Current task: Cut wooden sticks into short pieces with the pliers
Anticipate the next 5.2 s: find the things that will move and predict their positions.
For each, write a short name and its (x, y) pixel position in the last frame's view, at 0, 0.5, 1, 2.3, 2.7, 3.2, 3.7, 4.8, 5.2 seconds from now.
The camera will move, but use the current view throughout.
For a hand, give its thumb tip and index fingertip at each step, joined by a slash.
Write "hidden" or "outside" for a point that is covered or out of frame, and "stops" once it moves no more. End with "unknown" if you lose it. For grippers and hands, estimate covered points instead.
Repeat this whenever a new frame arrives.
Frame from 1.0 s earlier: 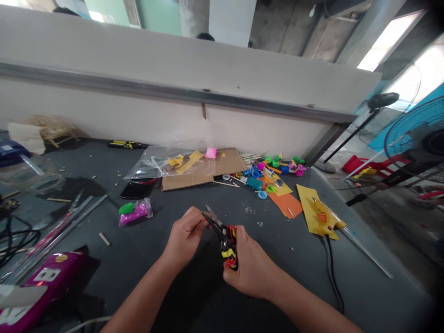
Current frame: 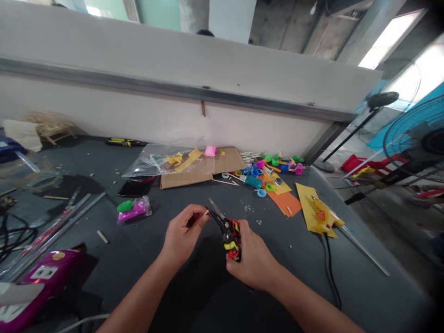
black, yellow and red pliers: (230, 241) (227, 248) (228, 250) (227, 247) (228, 250) (226, 246) (226, 247) (231, 245) (230, 249)
left hand: (206, 216)/(206, 218) (203, 218)/(208, 225) (204, 220)/(207, 230) (206, 219)/(208, 220) (207, 219)/(207, 223) (206, 216)/(207, 222) (203, 217)/(208, 221) (207, 219)/(208, 224) (208, 220)/(210, 226)
right hand: (233, 256)/(233, 233) (231, 264)/(230, 240) (233, 268)/(231, 245) (230, 265)/(229, 242) (231, 269)/(231, 248) (227, 261)/(230, 244) (229, 264)/(230, 243) (234, 261)/(232, 235) (232, 268)/(232, 247)

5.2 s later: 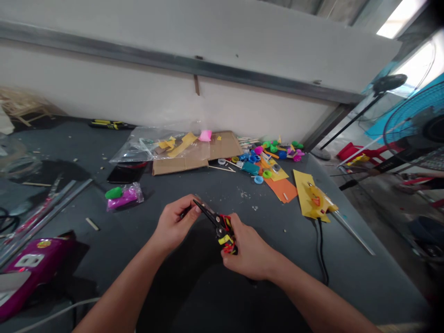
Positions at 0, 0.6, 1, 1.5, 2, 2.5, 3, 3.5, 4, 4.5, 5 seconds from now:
black, yellow and red pliers: (224, 235) (223, 235) (224, 233) (224, 235) (228, 233) (250, 198) (261, 196) stops
short wooden stick: (195, 204) (195, 205) (198, 205) (198, 204) (199, 204) (197, 193) (221, 210) (223, 204) (220, 201) (227, 172) (211, 172)
left hand: (202, 207)/(204, 213) (200, 207)/(197, 218) (201, 208)/(203, 211) (201, 207)/(204, 214) (201, 204)/(203, 213) (198, 199)/(201, 185) (220, 214)/(216, 210) (215, 206)/(213, 207) (207, 196)/(207, 208) (221, 176)/(224, 173) (211, 178)/(212, 183)
right hand: (227, 253)/(226, 233) (225, 252)/(226, 234) (227, 247)/(225, 222) (226, 251)/(226, 230) (227, 253)/(219, 231) (249, 208)/(254, 189) (228, 216)/(227, 207) (235, 201)/(234, 200) (238, 196)/(237, 201) (235, 178)/(235, 179) (220, 173)/(218, 174)

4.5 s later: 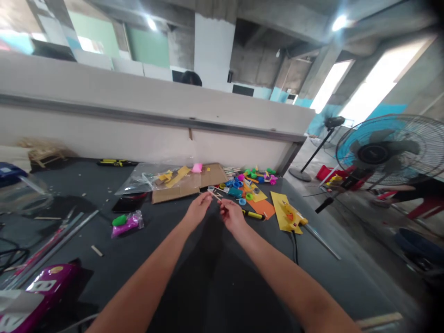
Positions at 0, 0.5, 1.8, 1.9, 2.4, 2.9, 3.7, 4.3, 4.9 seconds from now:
black, yellow and red pliers: (248, 214) (248, 214) (233, 213) (235, 214) (236, 205) (220, 215) (225, 215) stops
short wooden stick: (216, 196) (203, 197) (202, 195) (203, 196) (202, 195) (204, 195) (205, 198) stops
left hand: (211, 200)/(213, 197) (203, 201)/(204, 206) (204, 201)/(205, 199) (205, 201)/(205, 200) (203, 199)/(203, 204) (201, 199)/(203, 203) (200, 197)/(204, 206) (206, 201)/(203, 206) (204, 199)/(203, 207)
right hand: (221, 201)/(222, 202) (210, 197)/(209, 199) (231, 224)/(235, 201) (235, 230)/(238, 205) (243, 207)/(234, 205) (220, 225)/(219, 221) (222, 223)/(223, 223) stops

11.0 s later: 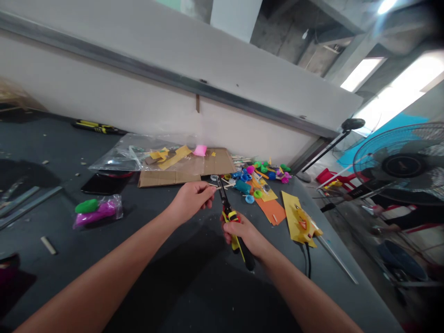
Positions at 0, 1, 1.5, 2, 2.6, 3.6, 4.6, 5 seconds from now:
black, yellow and red pliers: (232, 218) (233, 218) (233, 218) (236, 218) (234, 218) (233, 218) (239, 215) (244, 208)
left hand: (217, 189)/(212, 200) (217, 190)/(213, 202) (218, 193)/(212, 203) (217, 193)/(214, 203) (216, 195)/(212, 208) (214, 195)/(211, 206) (215, 197)/(210, 208) (212, 186)/(217, 187)
right hand: (225, 226)/(224, 221) (226, 229)/(224, 220) (227, 231)/(224, 223) (225, 228)/(222, 221) (225, 233)/(222, 225) (222, 228)/(217, 223) (223, 232)/(223, 226) (229, 220)/(235, 211)

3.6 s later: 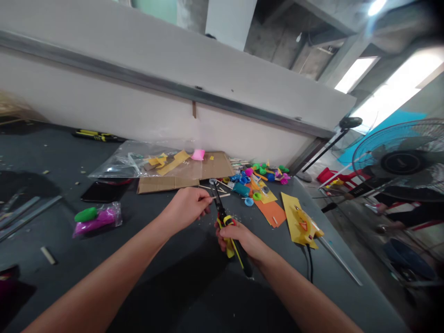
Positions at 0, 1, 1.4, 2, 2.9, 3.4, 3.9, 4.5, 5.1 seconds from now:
black, yellow and red pliers: (227, 223) (232, 220) (239, 212) (242, 217) (239, 222) stops
short wooden stick: (213, 198) (215, 201) (206, 192) (204, 190) (178, 183) (174, 182) (177, 182) (183, 186) (195, 197)
long thin wooden stick: (210, 189) (210, 189) (210, 189) (210, 189) (203, 184) (196, 187) (187, 187) stops
left hand: (212, 199)/(210, 210) (213, 201)/(208, 212) (210, 191)/(215, 191) (206, 191)/(206, 185) (181, 184)/(183, 189) (178, 182)/(181, 186) (180, 184)/(184, 188) (186, 188)/(188, 186) (199, 197)/(198, 200)
right hand: (221, 233)/(217, 227) (222, 236)/(222, 230) (228, 223)/(234, 215) (239, 236)/(235, 205) (223, 187)/(221, 188) (213, 188)/(211, 190) (199, 190)/(201, 192) (203, 186)/(201, 186) (202, 200)/(203, 196)

